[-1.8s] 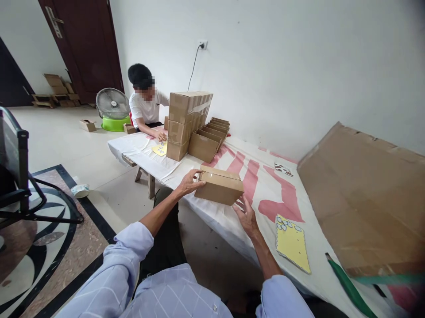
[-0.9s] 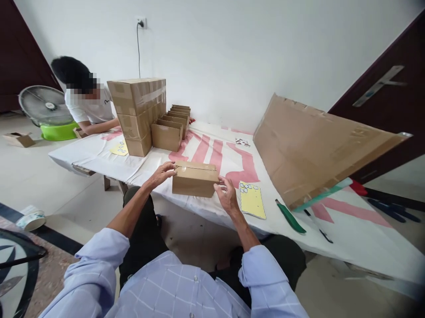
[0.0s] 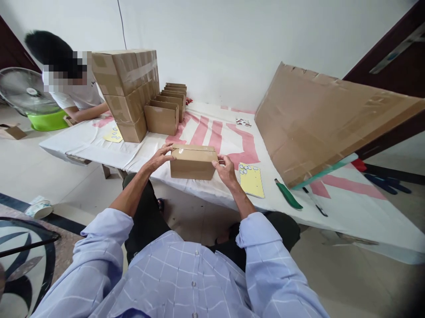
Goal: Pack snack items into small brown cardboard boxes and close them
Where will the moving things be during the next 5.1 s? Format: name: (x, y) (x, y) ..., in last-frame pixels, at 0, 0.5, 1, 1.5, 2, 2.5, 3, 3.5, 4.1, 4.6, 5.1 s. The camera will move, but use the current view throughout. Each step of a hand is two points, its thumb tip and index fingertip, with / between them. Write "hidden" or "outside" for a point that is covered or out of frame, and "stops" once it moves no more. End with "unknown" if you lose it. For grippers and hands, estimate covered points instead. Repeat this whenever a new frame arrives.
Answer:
small brown cardboard box: (193, 163) (194, 164) (195, 167) (195, 167) (196, 168) (195, 170) (192, 173) (194, 173) (197, 171) stops
left hand: (175, 158)/(177, 153) (175, 161)/(180, 154) (176, 158)/(177, 159) (179, 165)/(180, 159) (179, 164)/(180, 158) (181, 173)/(181, 160) (182, 176)/(180, 168) (183, 175)/(182, 165) (180, 163)/(174, 163) stops
right hand: (212, 160)/(214, 156) (213, 160)/(216, 160) (211, 163)/(217, 165) (234, 169)/(235, 166) (277, 192)/(280, 192) (210, 165)/(208, 158) (193, 159)/(192, 153) (187, 153)/(189, 158) (197, 142)/(200, 147) (201, 150)/(200, 152) (197, 153)/(196, 156)

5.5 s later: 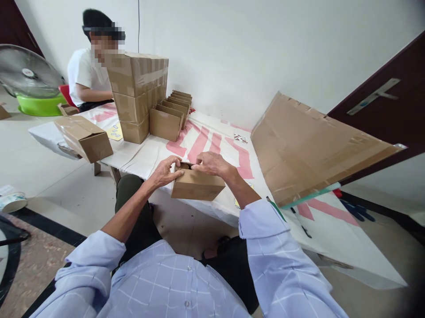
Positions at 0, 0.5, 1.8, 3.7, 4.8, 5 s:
small brown cardboard box: (197, 183) (198, 183) (211, 182) (209, 183) (210, 188) (208, 171)
yellow snack box: hidden hidden (198, 179) hidden (205, 176) (214, 155)
left hand: (183, 171)/(179, 168) (183, 169)/(180, 166) (184, 174)/(184, 157) (181, 183)/(175, 164) (177, 183)/(184, 181) (180, 168)/(186, 167)
right hand: (194, 167)/(197, 168) (198, 165)/(195, 165) (221, 194)/(221, 195) unknown

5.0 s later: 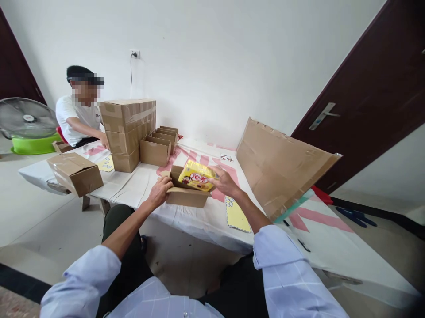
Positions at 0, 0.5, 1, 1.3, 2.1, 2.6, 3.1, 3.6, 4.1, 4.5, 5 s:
small brown cardboard box: (187, 192) (178, 173) (187, 179) stops
yellow snack box: (198, 176) (203, 171) (184, 184) (187, 179) (185, 196) (191, 192) (202, 177) (208, 162) (190, 191) (150, 176) (151, 163)
left hand: (168, 191)/(174, 190) (166, 172)/(172, 166) (168, 187)/(170, 183) (173, 184)/(170, 179) (178, 203)/(175, 196) (184, 205)/(183, 190) (191, 191)/(192, 170) (196, 176)/(195, 154) (183, 197)/(180, 187) (145, 185)/(140, 177) (148, 167)/(139, 163)
right hand: (208, 179)/(203, 168) (214, 175)/(212, 160) (202, 186)/(202, 175) (200, 186)/(204, 171) (195, 200)/(196, 191) (203, 195)/(204, 186) (217, 182)/(219, 172) (225, 168)/(227, 155) (198, 198)/(204, 185) (187, 205)/(188, 194) (187, 205)/(185, 198)

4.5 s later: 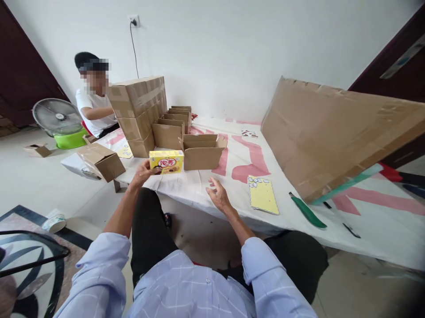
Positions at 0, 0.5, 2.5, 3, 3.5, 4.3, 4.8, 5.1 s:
small brown cardboard box: (203, 153) (203, 153) (203, 153) (205, 154) (204, 167) (184, 172) stops
yellow snack box: (167, 162) (166, 149) hidden (170, 140) stops
left hand: (163, 170)/(158, 163) (164, 153)/(155, 149) unknown
right hand: (206, 188)/(207, 177) (207, 188)/(205, 181) (211, 191)/(207, 186) (211, 190)/(207, 186) (213, 188)/(211, 187) (220, 178)/(216, 178) (209, 173)/(212, 173) (211, 173)/(213, 174)

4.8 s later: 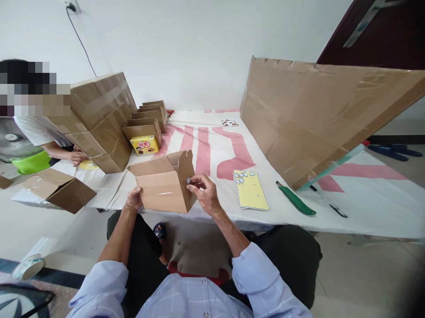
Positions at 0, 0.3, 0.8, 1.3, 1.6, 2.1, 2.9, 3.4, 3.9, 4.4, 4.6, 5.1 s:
small brown cardboard box: (164, 184) (165, 183) (197, 179) (200, 181) (189, 180) (190, 176) (190, 170) (189, 170) (186, 180) (173, 188) stops
small blue-edged white sticker: hidden hidden hidden (170, 181) (171, 181) (182, 192) (178, 192) (178, 191) (200, 180) (249, 185) (248, 181) (246, 180)
left hand: (141, 189)/(147, 182) (143, 189)/(148, 181) (173, 189)/(165, 171) (181, 199)/(169, 172) (185, 204)/(168, 171) (196, 211)/(172, 180) (193, 211)/(173, 180) (192, 211)/(173, 180) (184, 211)/(161, 180) (172, 216)/(146, 186) stops
right hand: (186, 184)/(190, 183) (189, 183)/(191, 183) (211, 184)/(212, 184) (213, 187)/(215, 187) (220, 183)/(221, 182) (183, 195)/(179, 193) (178, 193)/(184, 197) (178, 191)/(184, 197) (202, 178)/(204, 183) (250, 184)/(251, 190) (250, 183)/(249, 186) (247, 182)/(244, 185)

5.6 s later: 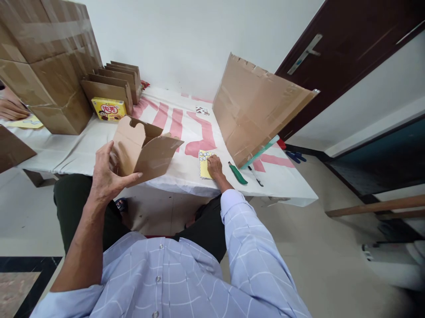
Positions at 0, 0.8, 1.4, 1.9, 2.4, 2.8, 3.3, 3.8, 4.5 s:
small brown cardboard box: (144, 149) (144, 150) (143, 153) (118, 155) (111, 160) (124, 168) (127, 170) stops
left hand: (142, 173)/(115, 141) (144, 174)/(116, 142) (131, 175)/(109, 144) (85, 169)/(98, 164) (85, 174)/(101, 167) (90, 176)/(105, 170) stops
right hand: (209, 160)/(205, 162) (215, 160)/(212, 156) (177, 162)/(180, 156) (145, 181)/(152, 158) (131, 182)/(129, 168) (124, 172)/(126, 165) (129, 168)/(128, 166) (129, 171)/(120, 166) (129, 172)/(123, 173)

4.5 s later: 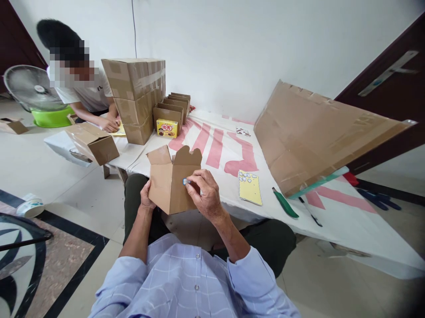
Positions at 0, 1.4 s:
right hand: (187, 182)/(183, 181) (193, 179)/(191, 185)

